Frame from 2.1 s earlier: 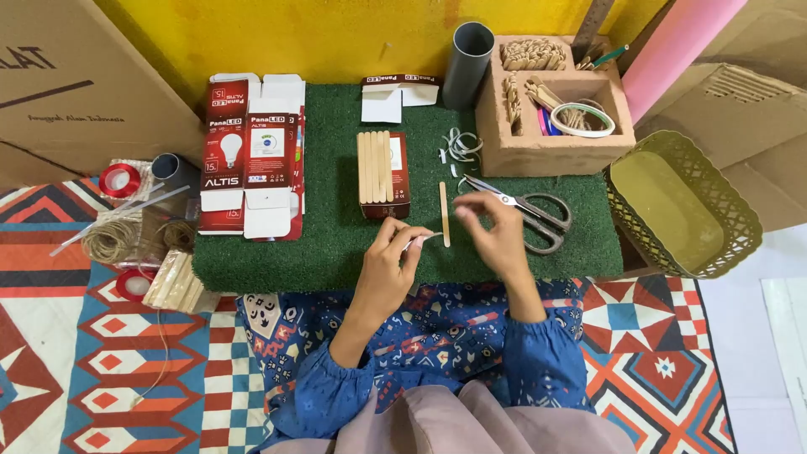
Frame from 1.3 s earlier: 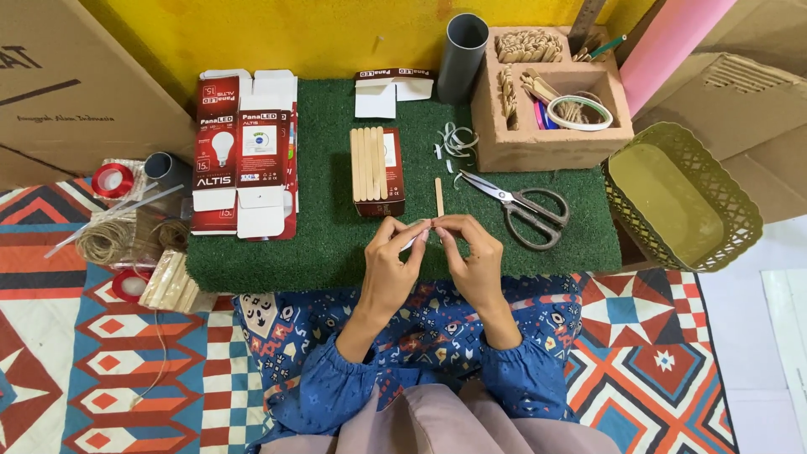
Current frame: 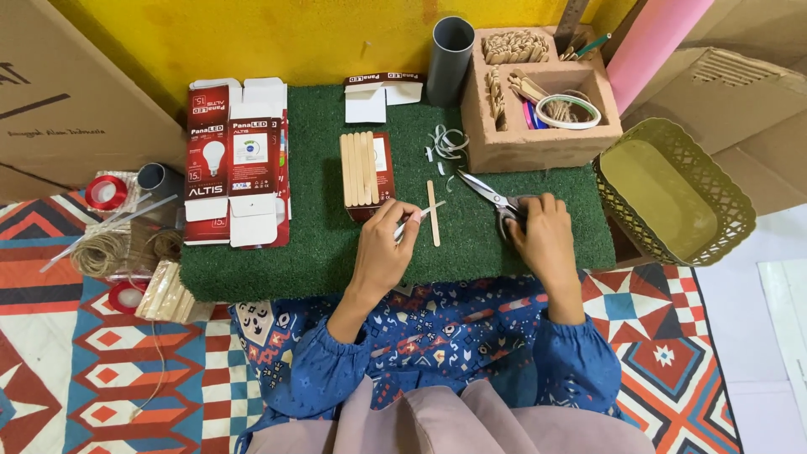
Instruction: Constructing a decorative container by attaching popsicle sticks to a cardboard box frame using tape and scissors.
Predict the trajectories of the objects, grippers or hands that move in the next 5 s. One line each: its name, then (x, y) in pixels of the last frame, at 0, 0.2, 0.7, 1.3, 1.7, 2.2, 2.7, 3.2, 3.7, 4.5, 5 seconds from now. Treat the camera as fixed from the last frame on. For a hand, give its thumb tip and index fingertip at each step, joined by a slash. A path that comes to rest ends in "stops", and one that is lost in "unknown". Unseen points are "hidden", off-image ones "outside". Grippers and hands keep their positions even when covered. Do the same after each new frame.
white tape roll: (400, 230) (398, 225) (407, 221) (411, 222) (412, 223) (406, 250) (395, 240) (398, 235) (388, 230) stops
gray-handled scissors: (507, 208) (514, 223) (463, 257) (458, 255) (459, 252) (488, 231) (494, 223) (493, 221) (493, 224) (518, 214) (518, 214)
small white tape strip: hidden hidden hidden (445, 203) (456, 195) (467, 187) (463, 188) (461, 193) (454, 201) (439, 216) (439, 209)
left hand: (415, 214)/(419, 222) (415, 209)/(421, 217) (423, 205)/(427, 213) (427, 211)/(428, 217) (430, 212)/(431, 220) (427, 237)/(433, 237) (414, 258)/(429, 249) (432, 234)/(429, 220) (459, 189)/(453, 189) (431, 217)/(438, 215) (421, 224)/(419, 201)
right hand: (507, 225)/(523, 206) (514, 241)/(529, 227) (462, 286)/(468, 267) (451, 274)/(458, 259) (451, 272)/(461, 257) (474, 255)/(500, 238) (492, 249)/(510, 219) (496, 247)/(509, 213) (498, 251)/(509, 213) (456, 215)/(454, 203) (444, 203)/(446, 205)

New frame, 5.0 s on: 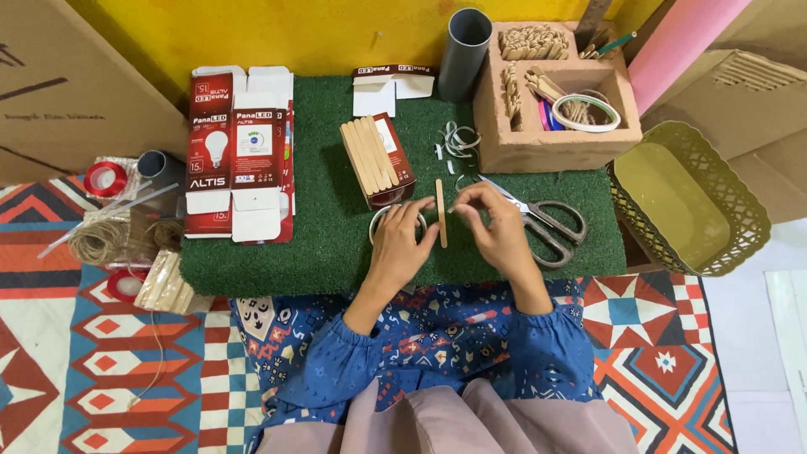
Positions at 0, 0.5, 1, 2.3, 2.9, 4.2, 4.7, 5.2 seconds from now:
wooden popsicle stick: (441, 213) (441, 213) (441, 213) (441, 213) (443, 216) (453, 227) (454, 223) (458, 230)
small white tape strip: (451, 211) (443, 211) (442, 211) (442, 209) hidden (446, 233) stops
left hand: (431, 224)/(430, 200) (439, 239)/(436, 207) (441, 241)/(438, 218) (442, 237)/(437, 225) (440, 242)/(434, 223) (437, 244)/(447, 244) (431, 245)/(440, 241) (430, 250)/(440, 254)
right hand: (457, 204)/(459, 206) (449, 216)/(445, 211) (449, 218)/(444, 210) (446, 211)/(450, 202) (442, 204)/(447, 201) (455, 224)/(464, 217) (446, 234)/(448, 232) (446, 241)/(450, 240)

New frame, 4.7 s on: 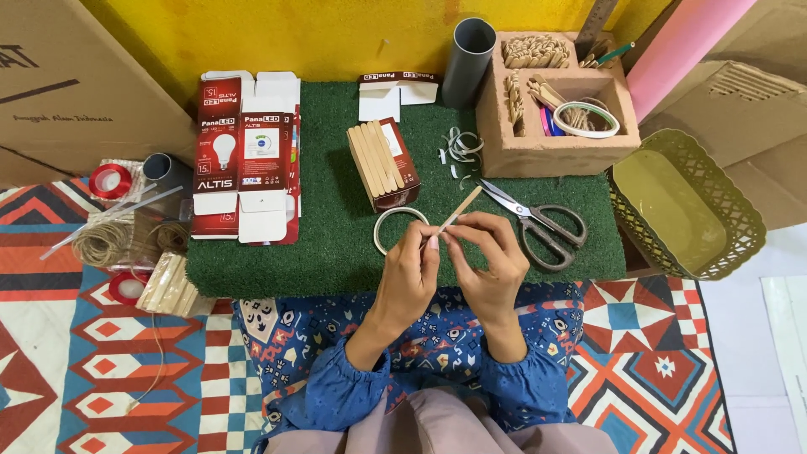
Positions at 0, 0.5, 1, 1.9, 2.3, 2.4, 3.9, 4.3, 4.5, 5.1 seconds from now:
right hand: (447, 229)/(449, 227) (447, 236)/(450, 235) (449, 237)/(449, 237) (452, 238)/(449, 240) (449, 240)/(448, 240) (448, 242)/(448, 241) (451, 244)/(446, 246) (449, 243)/(449, 248) (452, 244)/(451, 249) (441, 240)/(446, 243)

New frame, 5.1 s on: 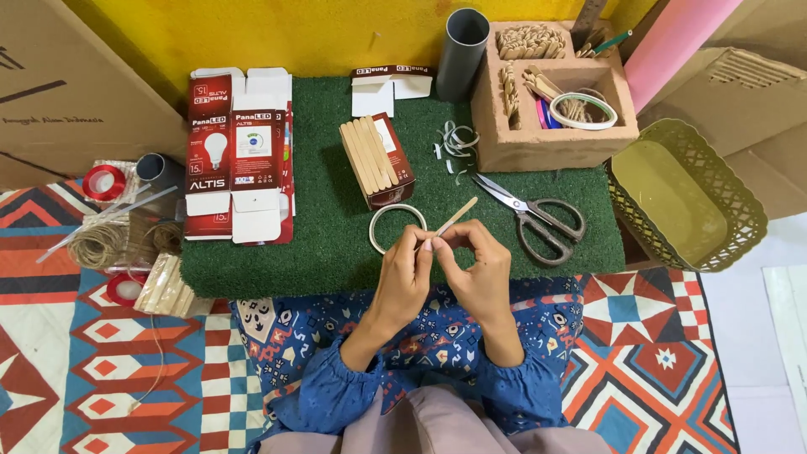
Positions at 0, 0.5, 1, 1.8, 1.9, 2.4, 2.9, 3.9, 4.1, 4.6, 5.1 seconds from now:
wooden popsicle stick: (451, 221) (441, 218) (435, 210) (394, 142) (390, 145) (394, 150) (394, 152) (392, 154) (391, 154) stops
small white tape strip: hidden (463, 218) (455, 206) (453, 204) (453, 204) hidden hidden hidden hidden hidden hidden
left hand: (427, 242)/(434, 245) (418, 238)/(429, 244) (420, 234)/(426, 232) (363, 114)/(367, 105) (372, 112)/(376, 106) (381, 123)/(380, 115) (380, 124)/(379, 118) (380, 127)/(376, 113) (380, 128)/(377, 118) (378, 131)/(375, 120) (380, 133)/(375, 129)
right hand: (437, 237)/(442, 240) (470, 227)/(467, 228) (452, 225)/(451, 214) (400, 142)/(397, 132) (399, 143)/(396, 135) (401, 139)/(395, 134) (400, 141)/(392, 135) (397, 149)/(393, 141) (396, 155)/(392, 144) (388, 175)/(385, 162) (384, 195)/(386, 173)

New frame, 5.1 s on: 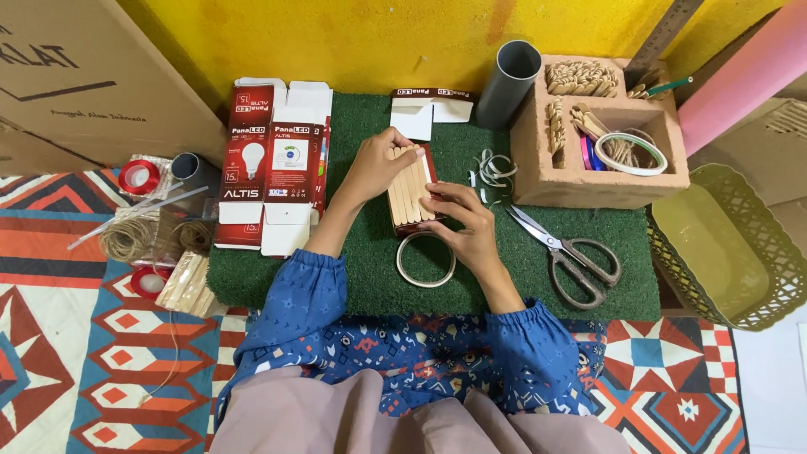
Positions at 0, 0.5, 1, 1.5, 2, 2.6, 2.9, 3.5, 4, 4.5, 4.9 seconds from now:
white tape roll: (425, 260) (425, 260) (425, 260) (425, 260) (425, 260) (425, 260) (425, 260) (425, 260) (425, 260) (423, 261) (439, 272)
red box covered with popsicle sticks: (412, 189) (410, 188) (409, 188) (410, 188) (411, 189) (416, 182) (424, 173) (419, 177) (418, 178) (415, 185) (415, 185)
left hand: (419, 156)/(413, 150) (419, 155)/(413, 150) (420, 151)/(407, 152) (418, 149)/(408, 150) (420, 150)/(408, 150) (431, 146)/(408, 140) (444, 180)/(426, 172) (422, 226)/(405, 149) (418, 231)/(407, 155) (390, 229)/(360, 123) (442, 298)/(437, 268)
right hand: (418, 221)/(422, 200) (418, 217)/(418, 203) (415, 218)/(417, 203) (415, 217)/(418, 204) (412, 220)/(415, 202) (409, 230)/(441, 172) (423, 211)/(459, 150) (419, 221)/(445, 152) (420, 224)/(451, 150) (440, 292)/(435, 265) (453, 287)/(449, 284)

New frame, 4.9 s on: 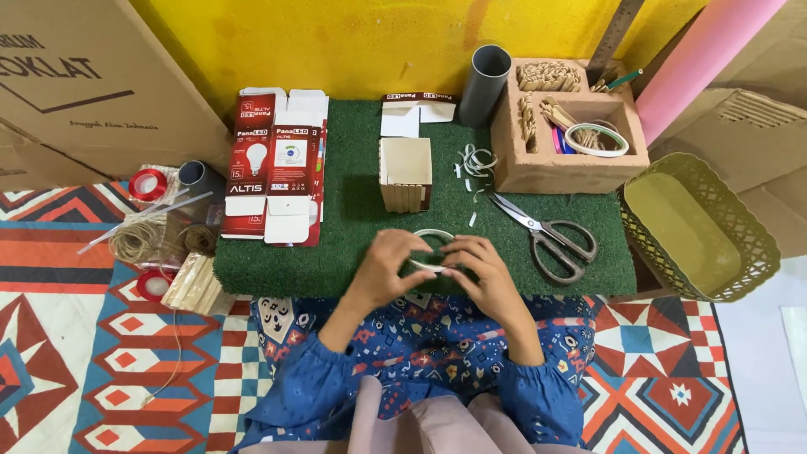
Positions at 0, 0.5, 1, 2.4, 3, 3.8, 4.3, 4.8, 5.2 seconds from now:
white tape roll: (431, 250) (449, 260) (456, 260) (441, 248) (446, 263) (434, 237) (424, 230) (436, 221) (515, 177)
wooden popsicle stick: hidden hidden hidden hidden hidden hidden hidden (549, 128) (594, 134)
left hand: (436, 280)/(431, 253) (431, 255)/(434, 268) (438, 256)/(443, 253) (405, 232)/(409, 247) (454, 264)/(445, 263) (437, 239)/(442, 237) (427, 232)/(432, 232) (444, 219)/(444, 219) (524, 167)/(521, 167)
right hand: (446, 268)/(442, 265) (467, 265)/(463, 256) (473, 261)/(471, 254) (473, 251)/(472, 246) (453, 261)/(447, 253) (459, 239)/(457, 212) (533, 153)/(541, 156) (569, 119)/(574, 120) (637, 131)/(643, 131)

